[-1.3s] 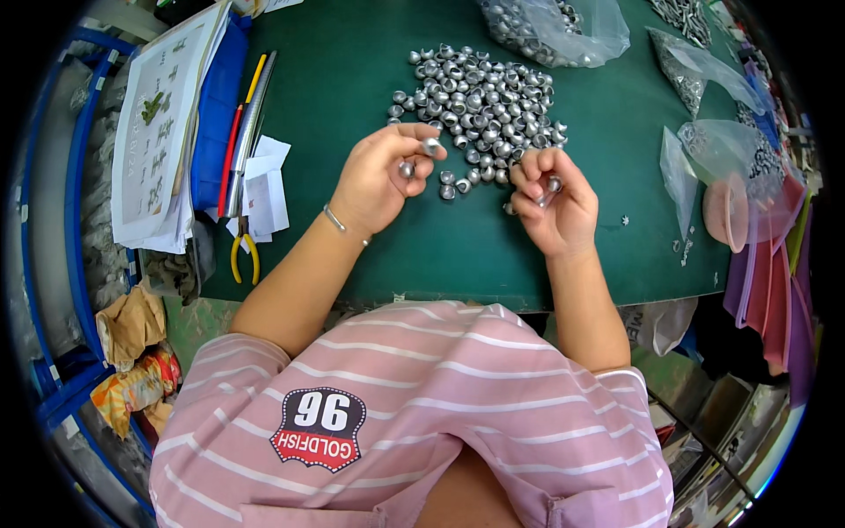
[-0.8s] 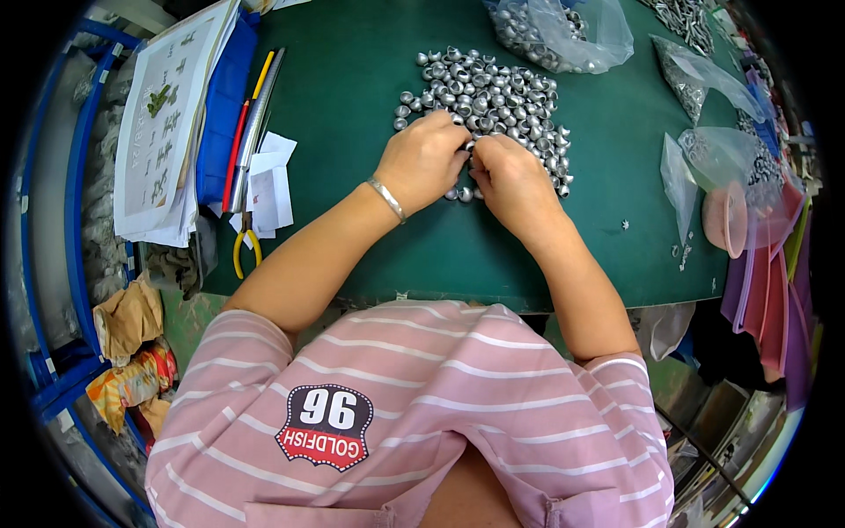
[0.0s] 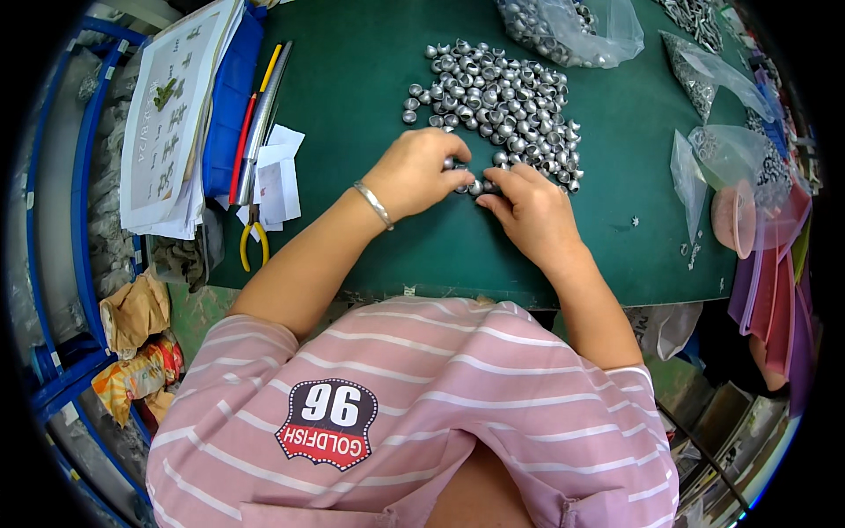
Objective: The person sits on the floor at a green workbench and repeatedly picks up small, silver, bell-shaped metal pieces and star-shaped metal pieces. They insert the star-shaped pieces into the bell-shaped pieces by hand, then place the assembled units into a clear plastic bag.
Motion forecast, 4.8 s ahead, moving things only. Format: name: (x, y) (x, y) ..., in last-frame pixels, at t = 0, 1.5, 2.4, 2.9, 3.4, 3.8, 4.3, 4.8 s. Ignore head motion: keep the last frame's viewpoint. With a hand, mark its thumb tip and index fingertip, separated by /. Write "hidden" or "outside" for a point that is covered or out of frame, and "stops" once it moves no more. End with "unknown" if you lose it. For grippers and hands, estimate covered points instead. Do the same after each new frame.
handful of silver bell pieces: (452, 165) (447, 173) (439, 138) (439, 175) (429, 175) (431, 124) (434, 176) (409, 149)
handful of silver bell pieces: hidden (563, 210) (530, 188) (513, 177) (512, 180) (543, 168) (536, 186) (539, 156)
left hand: (468, 173)/(462, 157) (470, 184)/(471, 173) (444, 143)/(448, 125) (465, 145)/(473, 159) (441, 137)/(453, 150) (438, 130)/(431, 115) (457, 146)/(478, 148) (431, 110)/(432, 112)
right hand: (489, 199)/(493, 179) (534, 202)/(535, 199) (502, 174)/(499, 162) (508, 182)/(515, 172) (508, 183)/(517, 177) (521, 167)/(522, 164) (546, 155)/(533, 159) (509, 142)/(513, 130)

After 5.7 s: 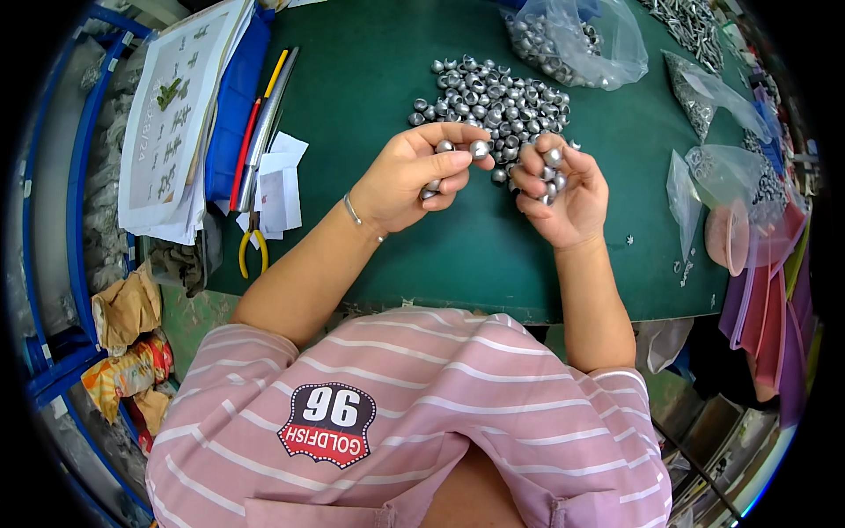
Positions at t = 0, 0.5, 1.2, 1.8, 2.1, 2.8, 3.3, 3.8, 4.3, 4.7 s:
handful of silver bell pieces: (440, 172) (540, 164) hidden hidden hidden hidden hidden hidden hidden hidden
handful of silver bell pieces: (551, 177) (556, 158) hidden hidden hidden hidden hidden hidden hidden hidden
handful of silver bell pieces: hidden hidden hidden (487, 183) (437, 171) (448, 186) (478, 220) (468, 202) (460, 185) (425, 147)
handful of silver bell pieces: hidden hidden hidden (530, 190) (560, 225) (541, 220) (523, 216) (539, 212) (553, 208) (580, 216)
left hand: (462, 150)/(481, 139) (536, 164)/(542, 157) (447, 146)/(443, 124) (475, 185)/(486, 169) (432, 168)/(445, 154) (456, 193)/(451, 182) (479, 199)/(490, 193) (457, 168)/(448, 153) (461, 156)/(484, 160) (464, 153)/(458, 146)
right hand: (567, 143)/(546, 149) (580, 117)/(560, 105) (550, 159)/(562, 147) (531, 204)/(543, 170) (551, 216)/(548, 194) (503, 214)/(511, 204) (543, 213)/(518, 200) (513, 195)/(534, 182) (571, 179)/(545, 181) (554, 201)/(558, 203)

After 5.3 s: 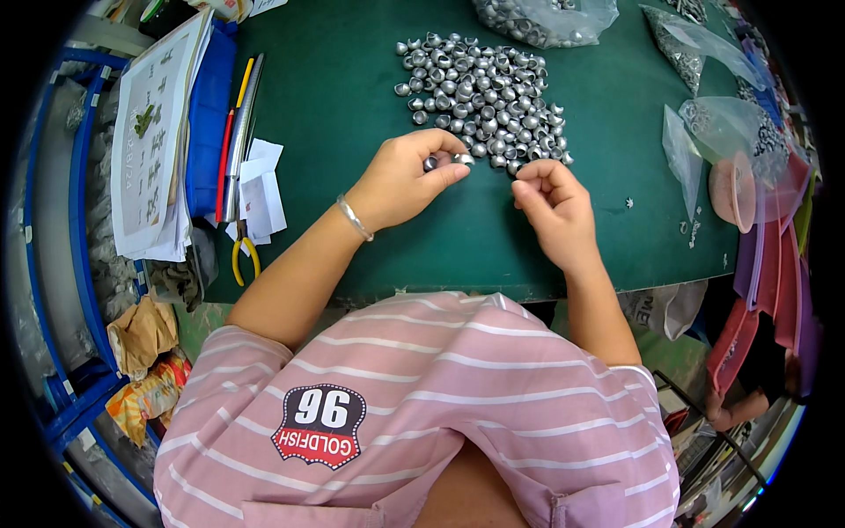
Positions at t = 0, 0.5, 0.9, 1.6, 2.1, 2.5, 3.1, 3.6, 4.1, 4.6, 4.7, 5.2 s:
handful of silver bell pieces: (438, 162) hidden hidden (425, 147) (423, 161) (421, 177) (424, 155) (417, 174) (491, 144) (482, 151) (480, 153) (487, 148)
handful of silver bell pieces: (571, 199) (570, 216) (562, 199) (547, 173) (553, 180) (560, 186) (568, 183) (575, 180) (540, 170) (592, 146) (588, 144) (514, 185)
left hand: (457, 173)/(458, 156) (441, 149)/(447, 146) (467, 163)/(467, 146) (458, 149)/(457, 144) (474, 158)/(476, 146) (420, 145)/(455, 142) (434, 165)/(431, 147) (432, 137)/(451, 139) (500, 149)/(494, 136) (493, 157)/(496, 145) (497, 159)/(499, 147) (518, 144)/(520, 138)
right hand: (515, 186)/(520, 180) (573, 180)/(567, 195) (509, 184)/(521, 168) (507, 164)/(518, 171) (489, 175)/(510, 170) (574, 168)/(545, 162) (519, 166)/(520, 154) (586, 147)/(575, 145) (511, 168)/(514, 164) (572, 137)/(582, 133) (570, 137)/(578, 132) (536, 137)/(508, 129)

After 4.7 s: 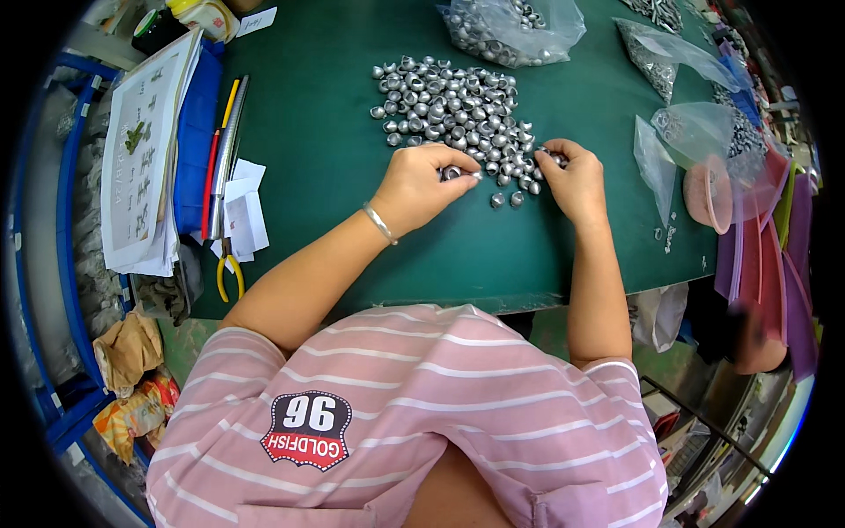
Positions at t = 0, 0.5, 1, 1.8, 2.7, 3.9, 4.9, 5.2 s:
clear plastic bag of silver bells: (512, 30) (512, 30) (512, 30) (511, 11) (512, 5) (525, 25) stops
pile of silver bell pieces: (456, 112) (456, 112) (456, 112) (469, 132) (462, 159) (456, 199) (458, 186) (458, 186)
handful of silver bell pieces: (558, 160) (484, 202) (560, 25) hidden hidden hidden hidden hidden
handful of silver bell pieces: hidden hidden hidden hidden hidden (547, 205) (582, 170) (573, 152)
left hand: (468, 178)/(470, 167) (485, 164)/(487, 158) (447, 131)/(445, 126) (457, 94)/(460, 83) (449, 94)/(454, 77) (507, 172)/(513, 158) (450, 67)/(446, 61) (465, 97)/(452, 88)
right hand: (541, 154)/(549, 149) (505, 156)/(477, 149) (589, 7)/outside (548, 45)/(551, 55) (567, 35)/(561, 47) (537, 211)/(552, 193) (581, 156)/(571, 157) (571, 128)/(567, 132)

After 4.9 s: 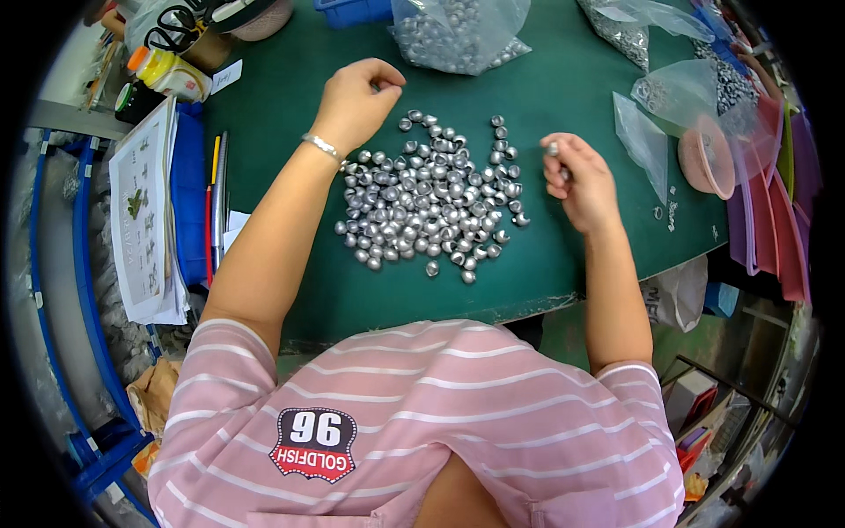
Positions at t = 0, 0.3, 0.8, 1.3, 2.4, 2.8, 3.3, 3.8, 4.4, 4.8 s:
handful of silver bell pieces: hidden hidden (419, 120) hidden hidden hidden (365, 195) (364, 180) (353, 189) (326, 207)
handful of silver bell pieces: (558, 161) (544, 145) (519, 118) hidden hidden hidden hidden (486, 141) hidden hidden
left hand: (403, 88)/(399, 83) (429, 113)/(415, 106) (406, 121)/(413, 111) (405, 120)/(391, 114) (414, 140)/(408, 135) (409, 143)/(412, 136) (381, 164)/(392, 148) (387, 180)/(385, 172) (380, 184)/(383, 177) (326, 173)/(338, 164)
right hand: (554, 148)/(544, 150) (537, 121)/(535, 125) (516, 87)/(504, 104) (495, 122)/(512, 121) (419, 115)/(430, 111) (451, 124)/(451, 124) (447, 146)/(457, 136) (459, 148)/(456, 138) (413, 147)/(415, 137) (416, 116)/(421, 110)

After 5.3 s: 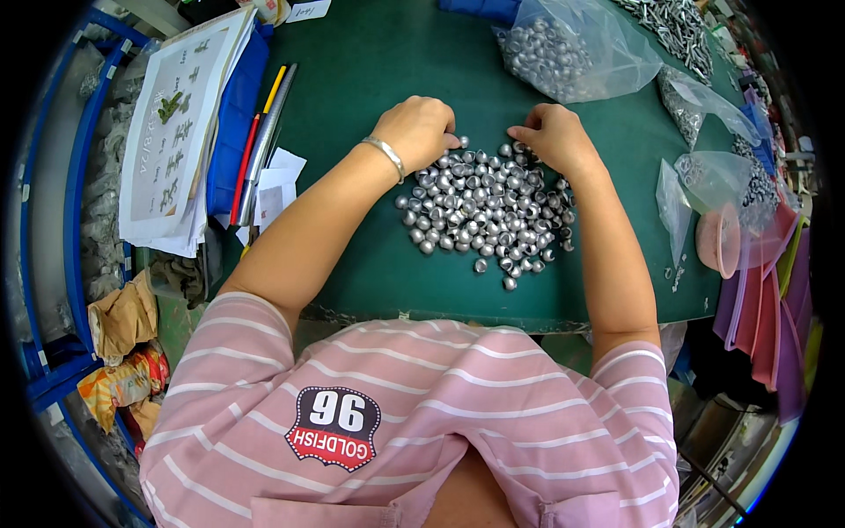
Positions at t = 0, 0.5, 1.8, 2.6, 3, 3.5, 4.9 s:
handful of silver bell pieces: (420, 169) (429, 161) (389, 142) (463, 186) (450, 168) (470, 179) hidden
handful of silver bell pieces: hidden (584, 147) (590, 182) (587, 216) (580, 219) (573, 222) hidden
left hand: (451, 140)/(443, 130) (451, 120)/(472, 124) (407, 86)/(415, 106) (478, 199)/(478, 192) (479, 178)/(478, 170) (485, 187)/(489, 178) (529, 35)/(524, 38)
right hand: (516, 134)/(533, 133) (597, 121)/(578, 116) (563, 176)/(560, 169) (594, 201)/(581, 175) (522, 205)/(529, 193) (583, 191)/(555, 184) (570, 31)/(572, 24)

